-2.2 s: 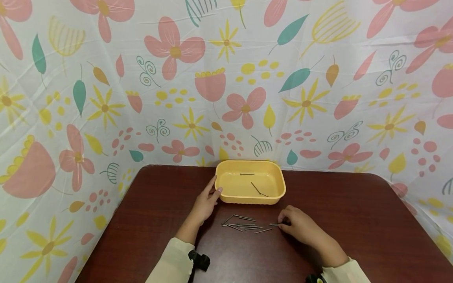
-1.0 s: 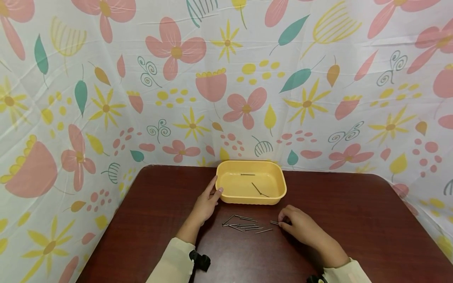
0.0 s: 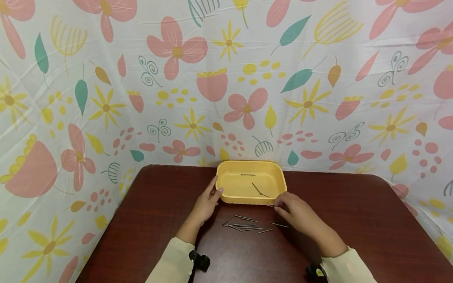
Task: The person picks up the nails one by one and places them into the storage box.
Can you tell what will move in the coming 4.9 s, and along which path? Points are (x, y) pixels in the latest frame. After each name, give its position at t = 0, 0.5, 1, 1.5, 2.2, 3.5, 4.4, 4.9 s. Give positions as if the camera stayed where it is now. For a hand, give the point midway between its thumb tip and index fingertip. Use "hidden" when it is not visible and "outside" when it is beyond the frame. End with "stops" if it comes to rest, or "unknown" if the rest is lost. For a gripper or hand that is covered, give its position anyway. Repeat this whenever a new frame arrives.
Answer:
metal nail: (273, 206) (269, 197) (266, 191) (262, 187) hidden hidden hidden hidden
right hand: (282, 209) (279, 199) (276, 193) (270, 190) (271, 184) (279, 198) (287, 222) (289, 225)

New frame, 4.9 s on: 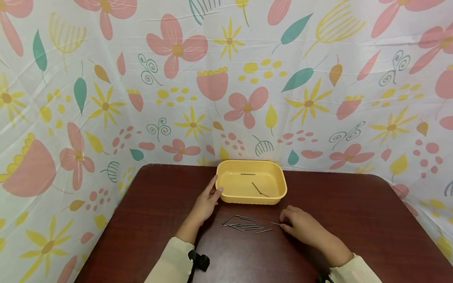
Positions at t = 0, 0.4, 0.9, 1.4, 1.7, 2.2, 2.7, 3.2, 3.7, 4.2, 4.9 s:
metal nail: (278, 224) (278, 223) (278, 223) (277, 219) (276, 216) (273, 208) (269, 197) (265, 185) (265, 182) (263, 193) (263, 193)
right hand: (289, 225) (289, 224) (289, 224) (289, 222) (288, 218) (286, 210) (280, 198) (276, 187) (276, 184) (274, 179) (275, 180)

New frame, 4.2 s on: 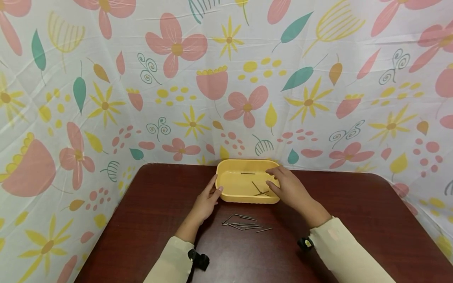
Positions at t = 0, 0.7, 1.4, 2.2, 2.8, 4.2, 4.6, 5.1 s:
right hand: (274, 179) (275, 179) (276, 189) (277, 206) (277, 221) (278, 231) stops

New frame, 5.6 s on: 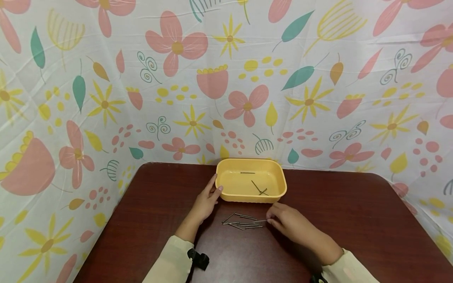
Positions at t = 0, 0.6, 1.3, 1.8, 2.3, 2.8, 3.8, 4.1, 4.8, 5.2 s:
metal nail: (260, 221) (260, 200) (257, 189) hidden hidden hidden hidden hidden hidden hidden
right hand: (275, 220) (274, 203) (273, 192) (272, 186) (272, 185) (271, 187) (265, 209) (263, 215) (261, 220) (262, 219)

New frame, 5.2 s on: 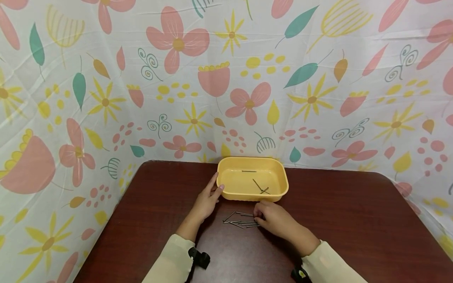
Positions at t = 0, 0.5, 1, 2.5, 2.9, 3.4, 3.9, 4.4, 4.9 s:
metal nail: (248, 216) (248, 217) (248, 217) (248, 205) (251, 193) (251, 189) hidden hidden hidden
right hand: (263, 218) (264, 218) (264, 218) (264, 206) (266, 197) (267, 189) (268, 186) (268, 186) (278, 186)

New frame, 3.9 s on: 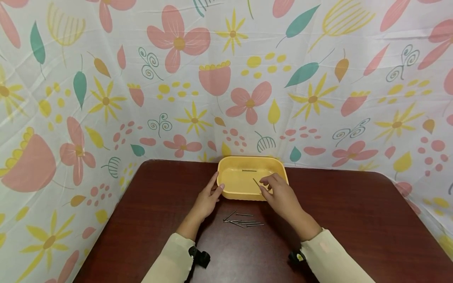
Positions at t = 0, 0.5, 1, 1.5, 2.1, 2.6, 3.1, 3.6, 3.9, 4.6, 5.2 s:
left hand: (228, 178) (228, 178) (226, 178) (226, 179) (227, 180) (226, 180) (226, 180) (225, 192) (230, 210) (232, 218) (230, 218)
right hand: (268, 185) (269, 185) (279, 185) (289, 183) (293, 183) stops

